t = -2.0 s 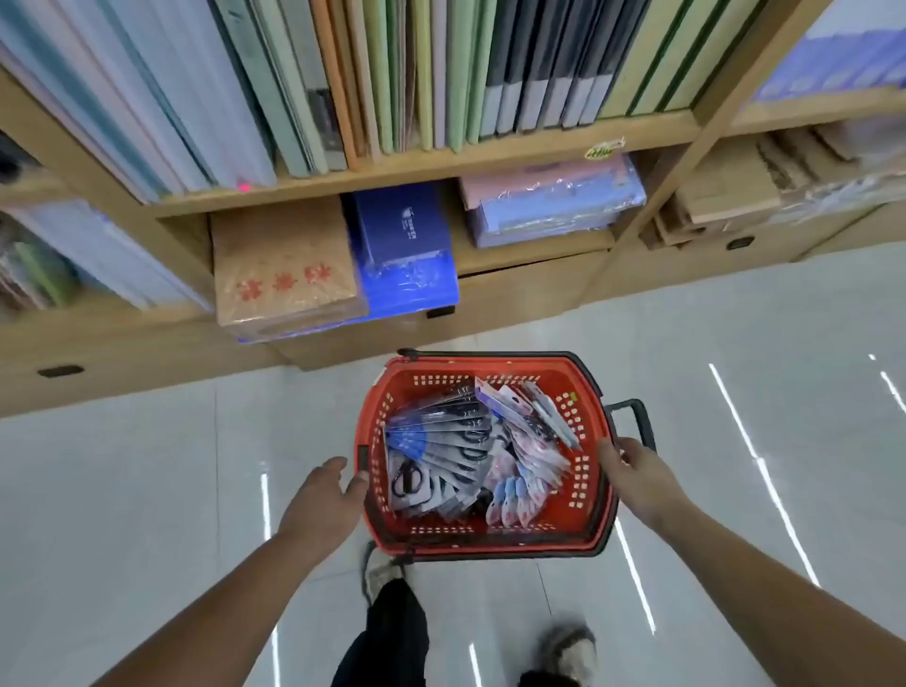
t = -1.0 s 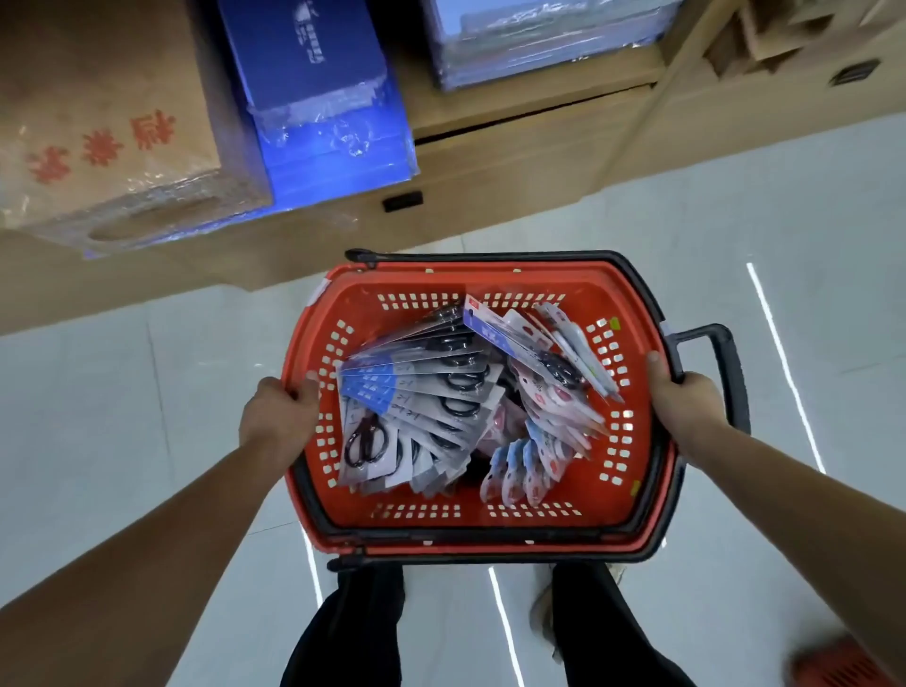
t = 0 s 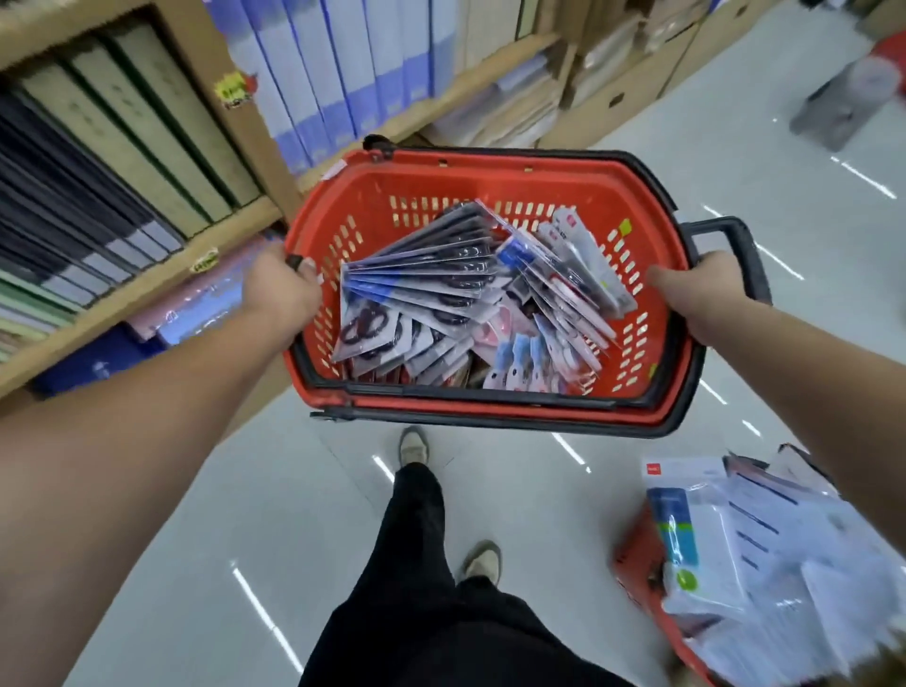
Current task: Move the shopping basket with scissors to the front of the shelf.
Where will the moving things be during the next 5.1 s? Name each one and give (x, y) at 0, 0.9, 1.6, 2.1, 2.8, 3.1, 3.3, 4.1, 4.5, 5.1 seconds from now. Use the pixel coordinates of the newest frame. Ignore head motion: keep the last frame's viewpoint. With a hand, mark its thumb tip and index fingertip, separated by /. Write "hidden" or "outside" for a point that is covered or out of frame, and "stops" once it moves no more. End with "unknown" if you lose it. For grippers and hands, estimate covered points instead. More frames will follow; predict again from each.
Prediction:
red shopping basket: (493, 289) (693, 125) (802, 43) outside outside outside outside outside outside (814, 15)
left hand: (306, 260)/(300, 263) (597, 40)/(580, 48) outside outside outside outside outside outside outside outside/(826, 4)
right hand: (644, 271)/(662, 272) (831, 126)/(842, 143) outside outside outside outside outside outside outside outside

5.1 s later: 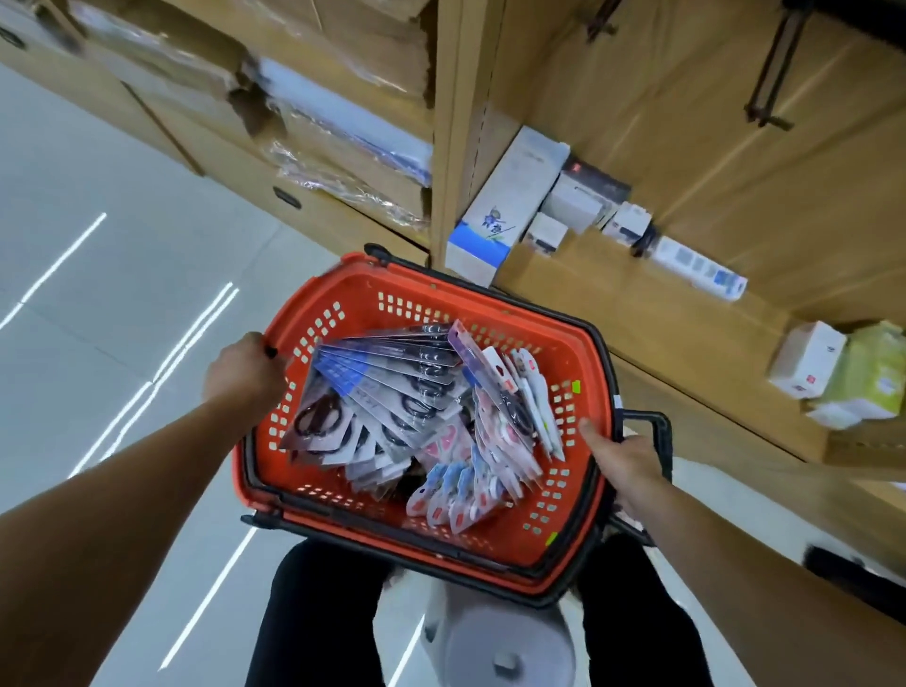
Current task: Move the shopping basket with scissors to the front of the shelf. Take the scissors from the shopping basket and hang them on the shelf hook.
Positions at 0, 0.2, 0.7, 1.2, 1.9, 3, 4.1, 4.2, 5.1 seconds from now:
red shopping basket: (428, 424) (436, 402) (444, 392) (454, 404) (442, 394) stops
bunch of packaged scissors: (386, 375) (386, 375) (386, 375) (386, 375) (435, 361) (419, 367) stops
left hand: (278, 351)/(265, 354) (318, 341)/(306, 344) (342, 330)/(330, 328) (394, 347)/(369, 325) (418, 344)/(408, 340) (422, 340)/(396, 330) (409, 338)/(390, 335) (407, 340)/(391, 338) (401, 344)/(398, 352)
right hand: (577, 415)/(590, 447) (569, 398)/(576, 424) (543, 382)/(547, 397) (538, 399)/(549, 408) (443, 350)/(446, 335) (416, 338)/(417, 330) (411, 341)/(431, 305) (410, 341)/(424, 312) (413, 335)/(410, 323)

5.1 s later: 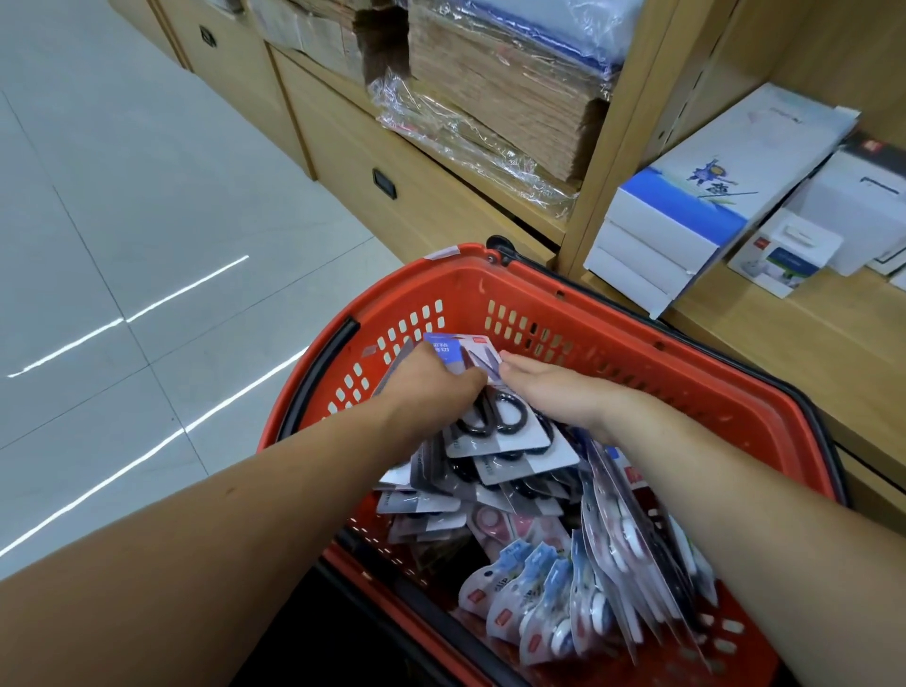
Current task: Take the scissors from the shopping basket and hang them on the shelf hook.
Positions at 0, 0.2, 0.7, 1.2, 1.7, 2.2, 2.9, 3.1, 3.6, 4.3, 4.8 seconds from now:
bunch of packaged scissors: (493, 418) (491, 410) (481, 407) (454, 427) (478, 409) (497, 427) (571, 393) (633, 413) (716, 377) (778, 399) outside
packaged black scissors: hidden hidden hidden hidden hidden hidden (594, 338) (706, 331) (883, 319) outside hidden
left hand: (476, 363)/(467, 371) (482, 357)/(451, 355) (491, 356)/(443, 342) (450, 379)/(418, 361) (473, 355)/(447, 311) (478, 356)/(472, 317) (550, 295)/(566, 247) (672, 368)/(670, 280) (738, 454)/(657, 228) (862, 400)/(800, 277) unknown
right hand: (501, 357)/(499, 346) (500, 354)/(489, 350) (482, 362)/(481, 358) (463, 382)/(462, 365) (484, 365)/(486, 338) (506, 393)/(493, 379) (568, 352)/(588, 281) (653, 322)/(669, 277) (828, 326)/(848, 244) (902, 379)/outside outside

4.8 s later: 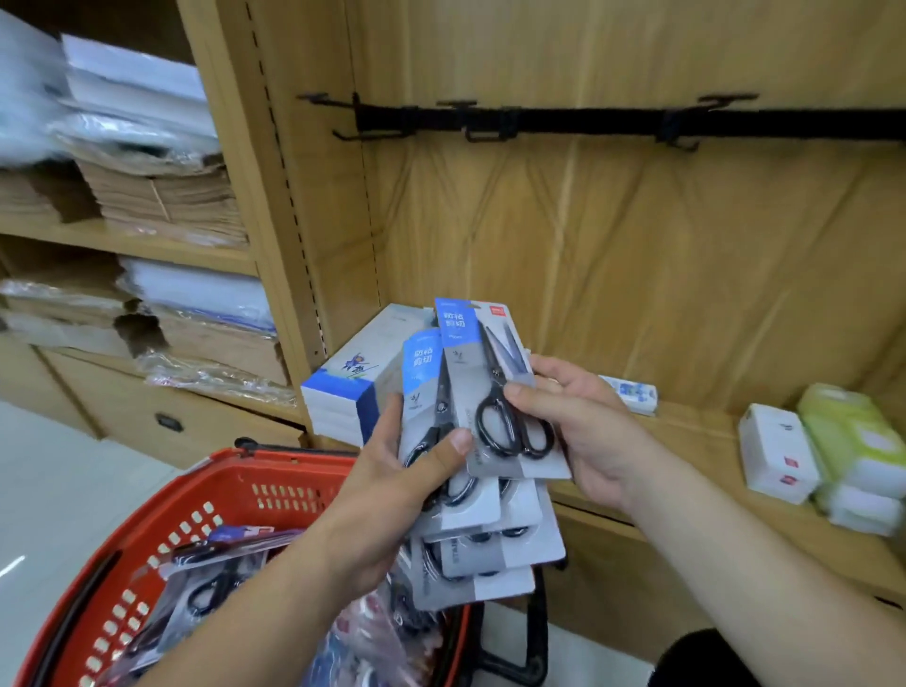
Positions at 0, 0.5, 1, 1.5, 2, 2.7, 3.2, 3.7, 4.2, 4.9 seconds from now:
bunch of packaged scissors: (464, 460) (597, 426) (682, 391) (804, 337) (905, 317) outside (894, 329) (800, 348) (743, 356) (736, 374)
packaged black scissors: (498, 390) (649, 370) (768, 355) outside outside outside outside outside stops
packaged black scissors: hidden hidden hidden hidden hidden hidden hidden hidden (796, 296) (779, 320)
left hand: (469, 438)/(458, 386) (617, 393)/(590, 357) (696, 359)/(674, 336) (830, 302)/(809, 268) outside outside outside/(902, 249) (836, 270)/(772, 253) (779, 302)/(694, 250) (801, 356)/(739, 305)
right hand: (505, 395)/(504, 367) (661, 371)/(658, 342) (772, 345)/(790, 322) outside outside outside outside (831, 336)/(834, 284) (806, 321)/(810, 310) (780, 335)/(776, 324)

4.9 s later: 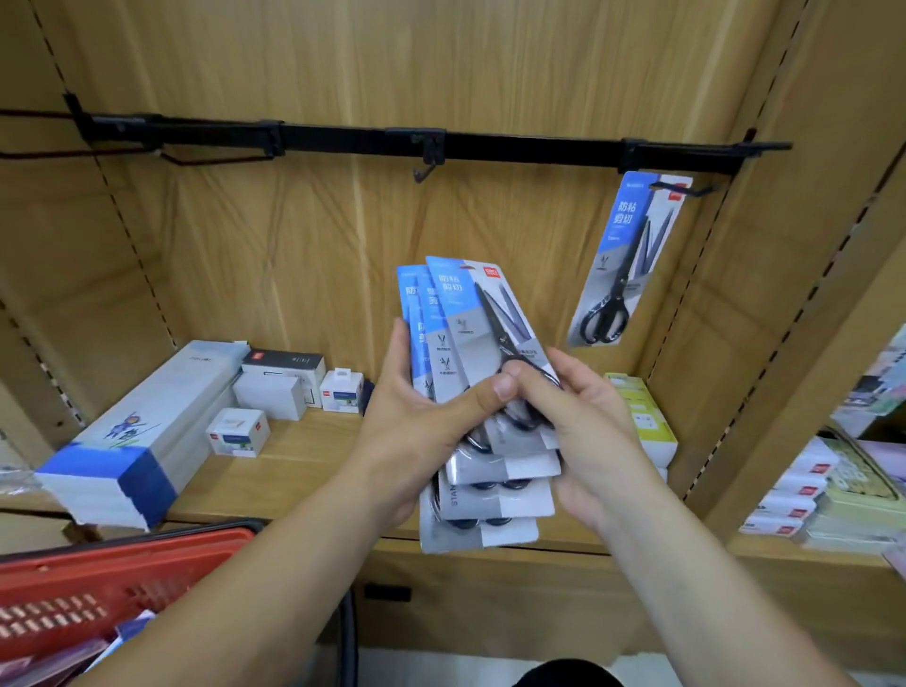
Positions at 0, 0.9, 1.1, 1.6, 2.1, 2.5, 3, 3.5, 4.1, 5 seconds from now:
bunch of packaged scissors: (474, 408) (535, 368) (575, 363) (577, 363) (572, 362) (577, 362) (531, 389) (509, 382) (470, 400) (527, 372)
packaged black scissors: (493, 354) (676, 326) (706, 324) (710, 311) (696, 308) (664, 281) (667, 259) stops
packaged black scissors: hidden hidden hidden hidden hidden hidden hidden (586, 326) (536, 359) (714, 314)
left hand: (512, 390)/(470, 338) (567, 361)/(545, 274) (609, 355)/(585, 264) (609, 352)/(591, 267) (600, 353)/(583, 267) (604, 357)/(584, 265) (555, 351)/(533, 305) (558, 368)/(482, 299) (466, 363)/(457, 328) (519, 330)/(488, 263)
right hand: (503, 365)/(517, 348) (644, 361)/(719, 285) (668, 363)/(754, 293) (666, 372)/(757, 297) (654, 363)/(743, 292) (636, 323)/(698, 263) (532, 395)/(553, 349) (561, 360)/(584, 329) (529, 375)/(547, 345) (634, 338)/(732, 279)

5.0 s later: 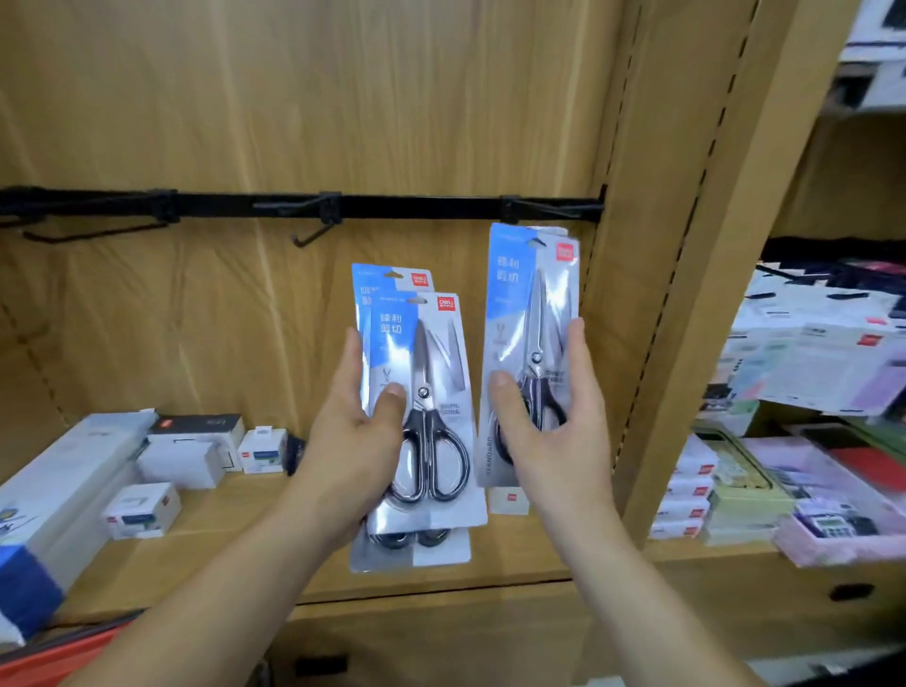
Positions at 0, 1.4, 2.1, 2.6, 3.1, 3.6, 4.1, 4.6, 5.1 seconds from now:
bunch of packaged scissors: (413, 415) (430, 422) (390, 427) (399, 407) (439, 389) (436, 400) (413, 332) (518, 337) (522, 334)
packaged black scissors: (532, 354) (540, 323) (506, 311) (506, 311) (506, 311) hidden hidden hidden hidden
packaged black scissors: (425, 408) (438, 415) (445, 398) (513, 355) (547, 334) (538, 325) (535, 283) hidden hidden
packaged black scissors: hidden hidden hidden (407, 427) (441, 413) (441, 425) (473, 403) (595, 365) (598, 356)
left hand: (401, 377)/(369, 316) (404, 384)/(372, 325) (388, 393)/(346, 353) (366, 375)/(339, 320) (405, 356)/(378, 299) (404, 369)/(379, 312) (416, 374)/(394, 316) (494, 372)/(512, 353) (520, 357)/(526, 349)
right hand: (498, 375)/(577, 316) (513, 350)/(590, 328) (440, 425)/(452, 394) (493, 413)/(568, 337) (534, 367)/(590, 307) (529, 366)/(580, 318) (474, 403)/(497, 367) (599, 354)/(630, 327) (604, 345)/(631, 309)

